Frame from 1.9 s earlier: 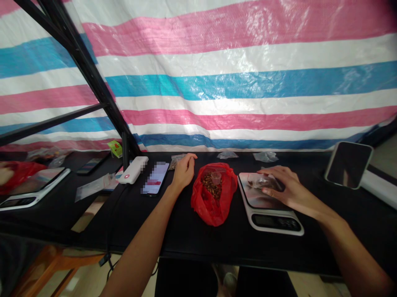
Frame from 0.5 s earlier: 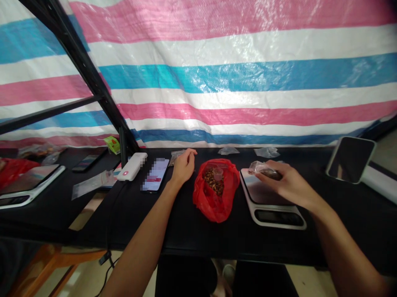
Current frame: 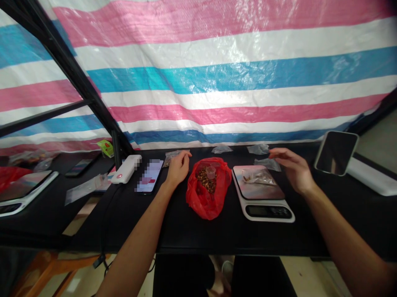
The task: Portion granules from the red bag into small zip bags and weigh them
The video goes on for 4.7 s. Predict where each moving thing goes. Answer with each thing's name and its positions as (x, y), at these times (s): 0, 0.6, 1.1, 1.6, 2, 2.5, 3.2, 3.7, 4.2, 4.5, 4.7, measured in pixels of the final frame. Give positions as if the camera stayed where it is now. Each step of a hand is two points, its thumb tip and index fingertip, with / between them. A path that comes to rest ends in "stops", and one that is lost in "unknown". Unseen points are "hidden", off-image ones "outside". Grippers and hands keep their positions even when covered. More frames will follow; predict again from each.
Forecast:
small clear zip bag: (260, 177) (260, 177) (258, 176) (229, 174) (216, 173) (252, 176) (257, 178) (257, 178) (253, 165) (214, 158) (201, 159)
left hand: (187, 155)/(192, 157) (188, 156)/(193, 158) (185, 156)/(190, 157) (186, 156)/(190, 157) (185, 156)/(190, 157) (185, 156)/(190, 157) (188, 157)/(193, 158) (188, 157)/(193, 158) (193, 159)/(198, 161) (204, 164)/(204, 156) (199, 158)/(201, 156)
right hand: (276, 158)/(271, 154) (265, 167)/(260, 166) (254, 184)/(250, 168) (226, 177)/(217, 168) (214, 176)/(203, 168) (248, 186)/(240, 167) (270, 156)/(267, 156) (259, 163)/(255, 160) (247, 167)/(246, 155) (215, 155)/(220, 144) (199, 157)/(207, 147)

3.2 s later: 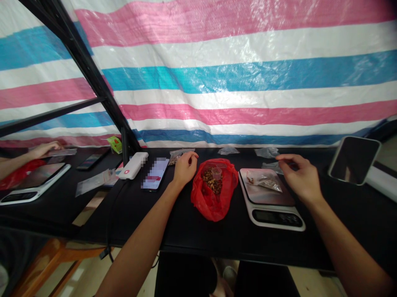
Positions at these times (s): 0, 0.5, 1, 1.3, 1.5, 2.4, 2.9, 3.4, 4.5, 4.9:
small clear zip bag: (264, 181) (264, 181) (262, 167) (221, 159) (207, 159) (212, 168) stops
left hand: (194, 156)/(199, 158) (194, 156)/(199, 158) (199, 159)/(204, 161) (211, 164)/(211, 156) (205, 158)/(208, 156) (205, 158)/(208, 159) (203, 158)/(206, 160) (203, 159)/(206, 160) (208, 161)/(210, 158) (209, 163)/(211, 163)
right hand: (280, 160)/(276, 159) (268, 166)/(263, 163) (256, 169)/(255, 157) (222, 155)/(228, 145) (206, 157)/(214, 147) (215, 159)/(214, 160) (214, 160)/(212, 160) (214, 159)/(213, 160) (213, 159)/(212, 161) (212, 161)/(210, 162)

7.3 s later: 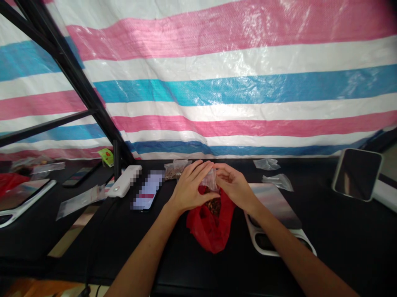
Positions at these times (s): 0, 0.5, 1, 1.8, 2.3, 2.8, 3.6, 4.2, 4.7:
small clear zip bag: (209, 179) (199, 172) (197, 178) (195, 175) (201, 177) (200, 176) (194, 172) (205, 179) (203, 185)
red plastic bag of granules: (211, 216) (211, 216) (214, 205) (215, 200) (215, 199) (215, 200) (211, 198) stops
small clear plastic scoop cup: (214, 190) (216, 187) (220, 181) (225, 185) (220, 187) (219, 187) (217, 184) (216, 178) (213, 180)
left hand: (217, 193)/(214, 164) (205, 178)/(200, 164) (208, 192)/(199, 176) (201, 189)/(197, 175) (204, 188)/(202, 179) (207, 187)/(202, 176) (202, 177)/(196, 172) (206, 185)/(209, 175) (216, 190)/(214, 177)
right hand: (212, 177)/(210, 168) (216, 178)/(214, 178) (226, 185)/(216, 176) (231, 191)/(221, 184) (222, 191)/(217, 185) (218, 190)/(215, 183) (217, 189)/(215, 185) (216, 181)/(212, 173) (220, 181)/(207, 174)

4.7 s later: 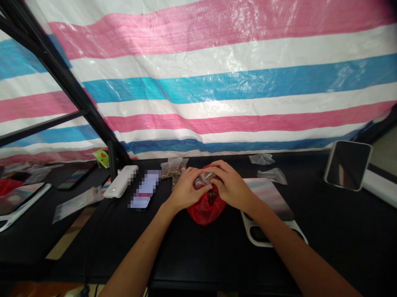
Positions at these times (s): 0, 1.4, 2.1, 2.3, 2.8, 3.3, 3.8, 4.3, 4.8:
small clear zip bag: (199, 182) (199, 176) (188, 168) (194, 172) (192, 171) (193, 173) (198, 176) (194, 173) (191, 170)
red plastic bag of granules: (207, 198) (208, 197) (206, 189) (206, 188) (210, 189) (209, 190) (208, 193) (208, 192) (206, 190)
small clear plastic scoop cup: (208, 177) (219, 172) (218, 161) (214, 168) (221, 178) (216, 180) (214, 179) (214, 179) (211, 178)
left hand: (212, 186)/(210, 174) (206, 182)/(200, 179) (197, 170)/(193, 167) (203, 176)/(197, 174) (195, 179)/(195, 174) (201, 180)/(202, 173) (205, 184)/(206, 174) (205, 180)/(204, 170) (201, 176)/(198, 167)
right hand: (215, 178)/(202, 172) (223, 176)/(215, 171) (227, 166)/(215, 161) (220, 170)/(212, 167) (230, 185)/(218, 178) (222, 185)/(215, 181) (217, 183)/(215, 178) stops

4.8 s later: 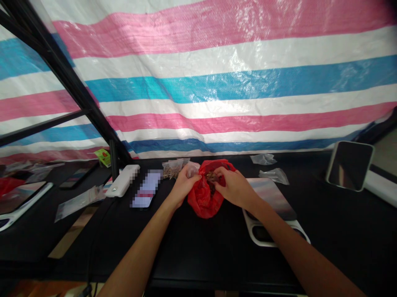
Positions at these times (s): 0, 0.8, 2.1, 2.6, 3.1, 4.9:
small clear zip bag: (192, 170) (204, 181) (201, 205) (214, 216) (200, 175) hidden
red plastic bag of granules: (208, 190) (209, 194) (213, 185) (207, 184) (216, 177) (211, 175)
small clear plastic scoop cup: (212, 177) (210, 176) (231, 166) (217, 177) (217, 179) (219, 182)
left hand: (203, 176)/(200, 167) (212, 186)/(210, 168) (211, 198)/(204, 195) (217, 209)/(210, 209) (203, 179)/(201, 173) unknown
right hand: (216, 182)/(214, 177) (215, 178)/(204, 173) (224, 164)/(229, 163) (223, 179)/(215, 177) (221, 181)/(219, 177) (222, 186)/(219, 179)

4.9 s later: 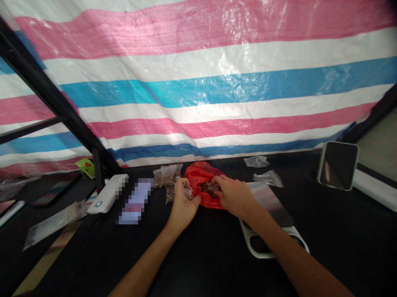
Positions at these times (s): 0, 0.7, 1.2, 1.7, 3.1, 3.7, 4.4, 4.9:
small clear plastic scoop cup: (213, 189) (209, 187) (206, 183) (202, 187) (203, 188) (203, 187) (212, 181) (215, 193)
right hand: (217, 192)/(214, 185) (214, 193)/(211, 187) (214, 188)/(208, 181) (209, 191)/(195, 185) (198, 195)/(197, 188) (202, 192)/(199, 185) (215, 181)/(213, 177) (223, 195)/(212, 192)

